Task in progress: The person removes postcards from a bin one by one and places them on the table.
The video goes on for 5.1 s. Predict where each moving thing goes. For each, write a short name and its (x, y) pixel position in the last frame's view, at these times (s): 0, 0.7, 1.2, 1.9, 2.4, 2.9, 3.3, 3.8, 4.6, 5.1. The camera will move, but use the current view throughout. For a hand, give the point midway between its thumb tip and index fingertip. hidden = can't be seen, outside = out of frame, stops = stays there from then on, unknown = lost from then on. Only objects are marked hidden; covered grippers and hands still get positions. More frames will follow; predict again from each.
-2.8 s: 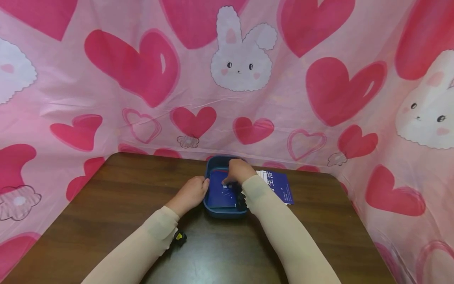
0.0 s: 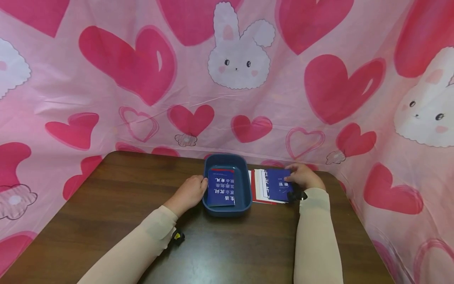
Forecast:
blue postcard with four columns of text: (221, 188) (221, 188) (221, 188) (221, 188) (221, 188) (221, 188) (224, 185) (231, 171) (276, 168) (284, 178)
right hand: (286, 176) (286, 179) (271, 165) (236, 162) (224, 167) (222, 177) (225, 171) (232, 154) (283, 154) (292, 169)

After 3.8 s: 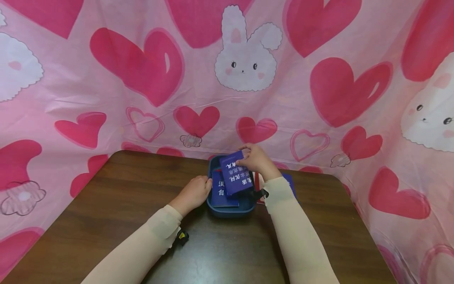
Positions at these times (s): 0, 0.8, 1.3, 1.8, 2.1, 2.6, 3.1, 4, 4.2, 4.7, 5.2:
blue postcard with four columns of text: (236, 174) (282, 171) (289, 181) (288, 188) stops
blue postcard reading 浪漫自由: (223, 192) (223, 192) (223, 192) (223, 192) (223, 192) (223, 192) (223, 192) (225, 190) (225, 190) (227, 190) (236, 177)
right hand: (237, 156) (288, 157) (297, 171) (294, 179) (293, 179) (293, 180) (283, 167) (225, 176) (225, 177) (228, 176) (236, 160)

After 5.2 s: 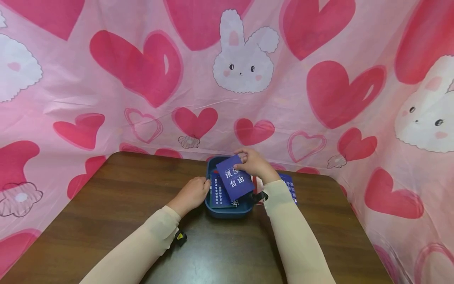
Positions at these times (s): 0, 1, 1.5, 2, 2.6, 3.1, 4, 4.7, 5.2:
blue postcard reading 浪漫自由: (235, 177) (284, 174) (290, 183) (287, 188) (287, 189) (287, 189) (284, 185) stops
right hand: (234, 161) (288, 162) (295, 176) (293, 185) (295, 184) (296, 181) (241, 163) (224, 173) (228, 173)

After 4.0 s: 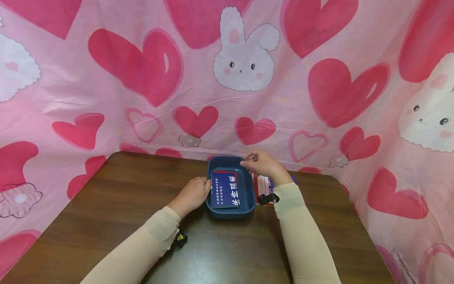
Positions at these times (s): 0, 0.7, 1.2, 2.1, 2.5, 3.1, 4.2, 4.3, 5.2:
blue postcard reading 保持温柔: (225, 190) (224, 191) (227, 189) (251, 172) (267, 167) (291, 169) (294, 185) (294, 186) (291, 189)
right hand: (242, 163) (224, 173) (228, 173) (254, 160) (274, 156) (299, 160) (301, 180) (300, 181) (299, 185)

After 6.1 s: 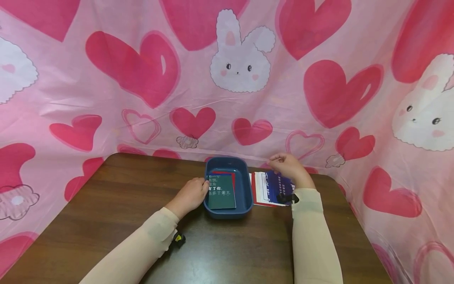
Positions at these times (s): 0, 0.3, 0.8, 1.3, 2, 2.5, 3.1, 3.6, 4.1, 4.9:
dark green postcard: (222, 192) (222, 192) (222, 192) (222, 192) (227, 191) (239, 176) (268, 167) (288, 177) (294, 186) (291, 189)
left hand: (208, 185) (208, 185) (208, 185) (207, 185) (208, 185) (207, 184) (208, 185) (206, 185) (201, 185) (198, 182)
right hand: (269, 162) (251, 162) (226, 165) (222, 179) (226, 173) (244, 160) (275, 159) (297, 170) (303, 179) (299, 186)

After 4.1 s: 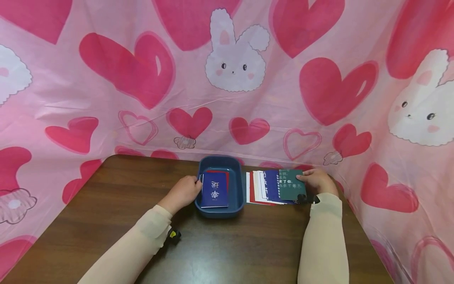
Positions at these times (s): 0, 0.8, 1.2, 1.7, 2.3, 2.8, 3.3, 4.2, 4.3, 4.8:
blue postcard reading 幸运: (215, 190) (215, 190) (215, 190) (215, 190) (215, 190) (215, 190) (213, 189) (219, 177) (220, 173) (259, 160)
right hand: (301, 177) (297, 184) (297, 184) (293, 171) (248, 162) (218, 171) (215, 178) (221, 165) (224, 162) (268, 152)

